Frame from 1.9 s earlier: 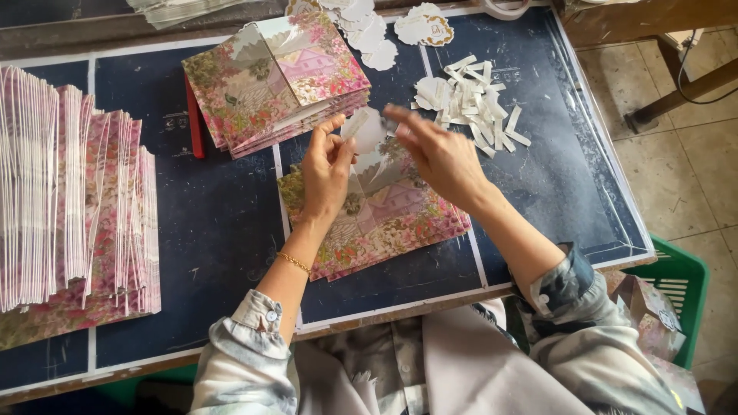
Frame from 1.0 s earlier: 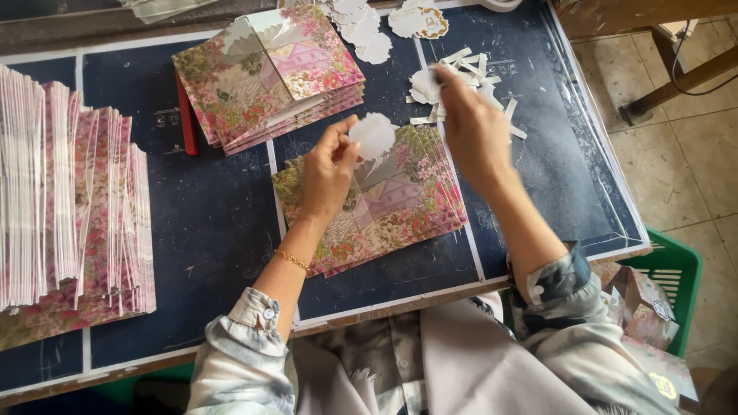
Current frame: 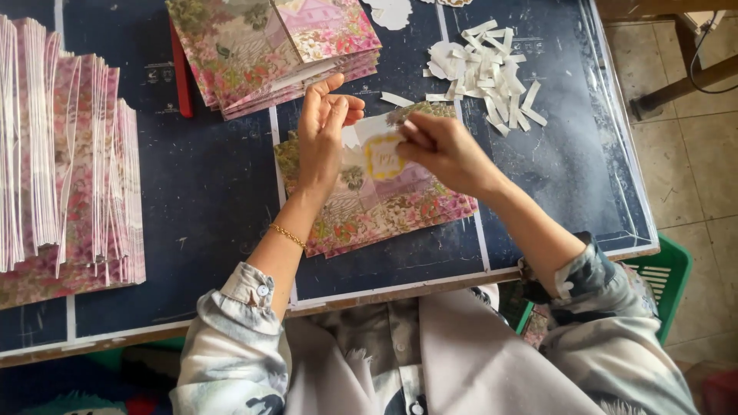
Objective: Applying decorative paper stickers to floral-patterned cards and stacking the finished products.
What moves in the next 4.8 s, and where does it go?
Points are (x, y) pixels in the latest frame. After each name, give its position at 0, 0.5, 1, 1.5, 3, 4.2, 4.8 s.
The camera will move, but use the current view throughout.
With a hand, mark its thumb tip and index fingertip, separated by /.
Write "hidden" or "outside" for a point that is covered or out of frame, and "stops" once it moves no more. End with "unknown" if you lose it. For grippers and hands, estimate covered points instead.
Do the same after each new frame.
gold-bordered white paper sticker: (384, 157) (368, 173) stops
small craft knife: (403, 122) (388, 145) (385, 147) (384, 148) (385, 213) (401, 153) (380, 154)
left hand: (342, 99)/(345, 81) (345, 99)/(347, 81) (333, 145)/(343, 104) (352, 178)/(343, 128) (338, 159)/(338, 124) (356, 179)/(345, 141) (373, 195)/(354, 150)
right hand: (401, 147)/(426, 151) (383, 162)/(404, 157) (379, 170)/(378, 150) (380, 168)/(380, 151) (389, 209)/(381, 195) (384, 176)/(386, 178) (377, 171)/(397, 169)

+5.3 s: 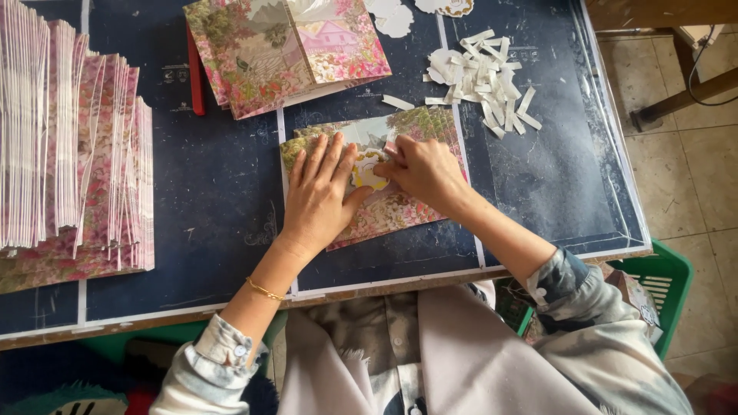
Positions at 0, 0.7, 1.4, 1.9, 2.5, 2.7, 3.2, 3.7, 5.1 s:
gold-bordered white paper sticker: hidden hidden hidden hidden hidden hidden outside outside (366, 108)
small craft knife: (390, 150) (385, 223) (396, 216) (405, 210) (413, 214) (417, 214) hidden hidden hidden
floral gatefold card: (288, 47) (291, 33) (366, 162) (359, 187) (361, 183) (364, 179) stops
floral gatefold card: hidden hidden (345, 85) (331, 103) (283, 8) (267, 1) stops
left hand: (374, 190)/(356, 147) (317, 91)/(283, 18) (349, 210)/(360, 180) (277, 148)/(246, 116) (285, 71)/(266, 53) (343, 128)/(331, 123) (379, 145)/(374, 131) (372, 143)/(371, 137) (361, 128)/(362, 155)
right hand: (382, 169)/(402, 165) (393, 213)/(384, 190) (398, 272)/(397, 243) (404, 226)/(402, 181) (405, 235)/(409, 180) (407, 233)/(407, 181) (442, 169)/(444, 160) (424, 7)/outside (448, 88)/(442, 62)

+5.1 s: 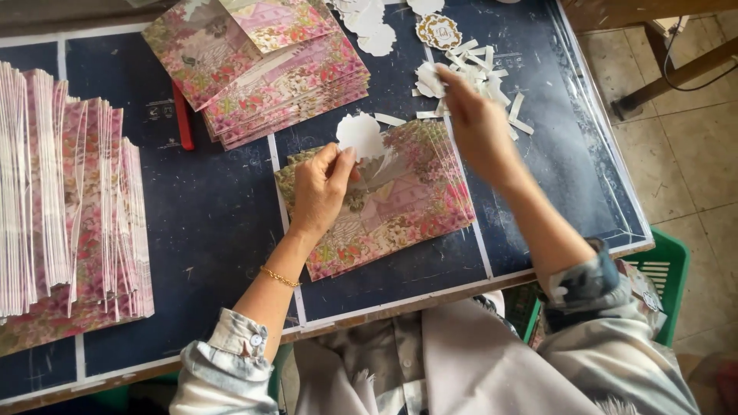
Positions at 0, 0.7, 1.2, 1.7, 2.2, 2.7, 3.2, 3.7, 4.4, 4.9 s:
gold-bordered white paper sticker: (360, 135) (362, 147) (373, 189) (369, 192) (369, 192) (369, 192) (368, 192) (369, 192) (368, 187) (383, 188)
small craft knife: hidden (366, 175) (397, 164) (392, 169) (388, 166) (385, 167) (381, 167) (382, 169) (371, 214) hidden
left hand: (355, 152)/(359, 178) (360, 160)/(362, 183) (333, 140)/(344, 141) (336, 149)/(343, 136) (341, 165)/(343, 128) (353, 177)/(352, 125) (353, 178)/(353, 126) (354, 179)/(355, 126) (372, 136)/(382, 110) (424, 103)/(430, 65)
right hand: (439, 103)/(430, 78) (371, 173)/(377, 167) (389, 189)/(390, 172) (384, 194)/(385, 177) (385, 189)/(381, 176) (386, 190)/(385, 177) (386, 187)/(384, 175) (382, 192)/(379, 169) (378, 211)/(378, 205) (381, 223)/(378, 207)

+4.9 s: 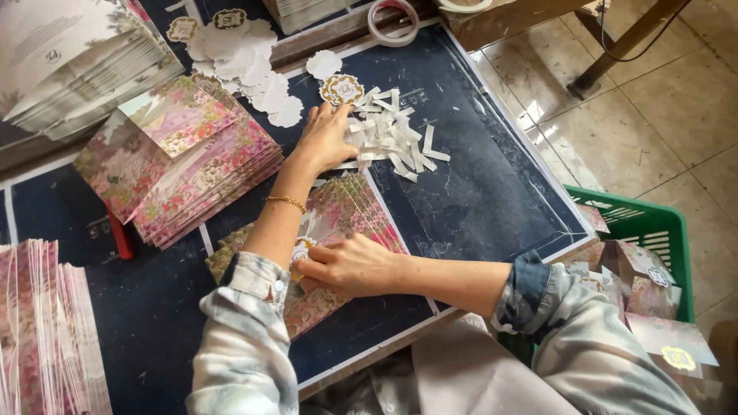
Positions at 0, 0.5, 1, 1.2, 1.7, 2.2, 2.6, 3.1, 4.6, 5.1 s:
gold-bordered white paper sticker: (348, 130) (350, 119) (360, 131) (358, 134) (351, 134) (390, 127) (360, 157) (341, 216) (310, 244) (311, 246)
small craft knife: hidden hidden hidden hidden hidden (425, 114) (389, 132) (367, 196) (334, 216) (329, 219)
floral gatefold card: (156, 141) (156, 141) (156, 141) (156, 141) (156, 141) (156, 141) (170, 130) (179, 150) (306, 255) (304, 257)
left hand: (351, 152)/(349, 118) (338, 137)/(343, 114) (347, 151)/(348, 109) (351, 151)/(351, 109) (339, 143)/(339, 114) (349, 125)/(331, 84) (203, 145)/(165, 101) (167, 169)/(152, 138) (332, 298)/(321, 281) (331, 298)/(322, 280)
right hand: (303, 285)/(300, 268) (324, 281)/(321, 263) (365, 156)/(347, 127) (381, 135)/(368, 106) (362, 155)/(368, 134) (403, 129)/(405, 132) (374, 156)/(371, 155) (352, 205)/(352, 206) (323, 234)/(326, 225) (326, 235)/(329, 227)

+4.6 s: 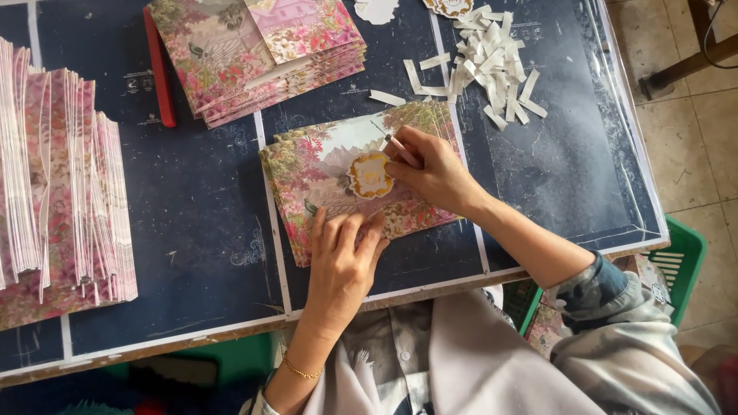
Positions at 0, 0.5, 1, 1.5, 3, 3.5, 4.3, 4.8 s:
gold-bordered white paper sticker: (450, 5) (450, 5) (450, 5) (450, 5) (450, 5) (450, 5) outside (373, 91)
small craft knife: (401, 150) (393, 152) (385, 153) (379, 157) (428, 186) (411, 193) hidden hidden
floral gatefold card: (254, 38) (254, 38) (254, 38) (254, 38) (358, 191) stops
left hand: (387, 239)/(381, 218) (388, 238)/(383, 217) (388, 240)/(384, 218) (387, 240)/(382, 218) (357, 192)/(342, 135) (357, 128)/(355, 92) (373, 144)/(378, 132) (347, 120)/(360, 138)
right hand: (386, 167)/(389, 158) (385, 169)/(389, 161) (385, 173)/(392, 165) (386, 175)/(386, 161) (434, 189)/(419, 167) (417, 202)/(410, 167) (442, 17)/outside (401, 89)/(409, 102)

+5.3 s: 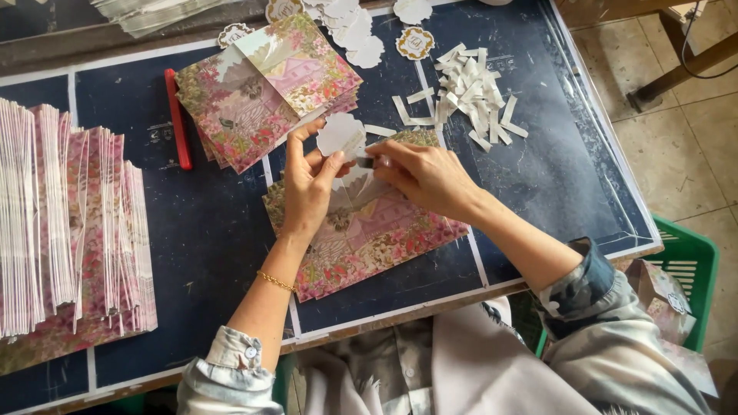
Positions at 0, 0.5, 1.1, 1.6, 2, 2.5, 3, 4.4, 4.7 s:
gold-bordered white paper sticker: (341, 136) (337, 147) (349, 141) (346, 147) (354, 194) (352, 216) (350, 215) hidden hidden
small craft knife: (369, 163) (365, 154) (351, 165) (341, 175) (359, 182) (378, 189) (374, 194) hidden (412, 219)
floral gatefold card: (268, 90) (268, 90) (268, 90) (268, 90) (268, 90) (268, 90) (268, 90) (346, 224) (353, 227)
left hand: (342, 153)/(324, 122) (349, 152)/(348, 160) (338, 152)/(349, 181) (344, 155)/(359, 182) (302, 141)/(337, 134) (311, 144)/(341, 134) (313, 144)/(341, 134) (352, 272)/(368, 235) (308, 192)/(294, 154)
right hand: (376, 171)/(367, 151) (372, 162)/(353, 129) (448, 100)/(448, 70) (349, 173)/(360, 159) (376, 182)/(404, 187) (374, 210)/(373, 195) (373, 212)/(365, 194) (414, 318)/(393, 268) (415, 208)/(396, 186)

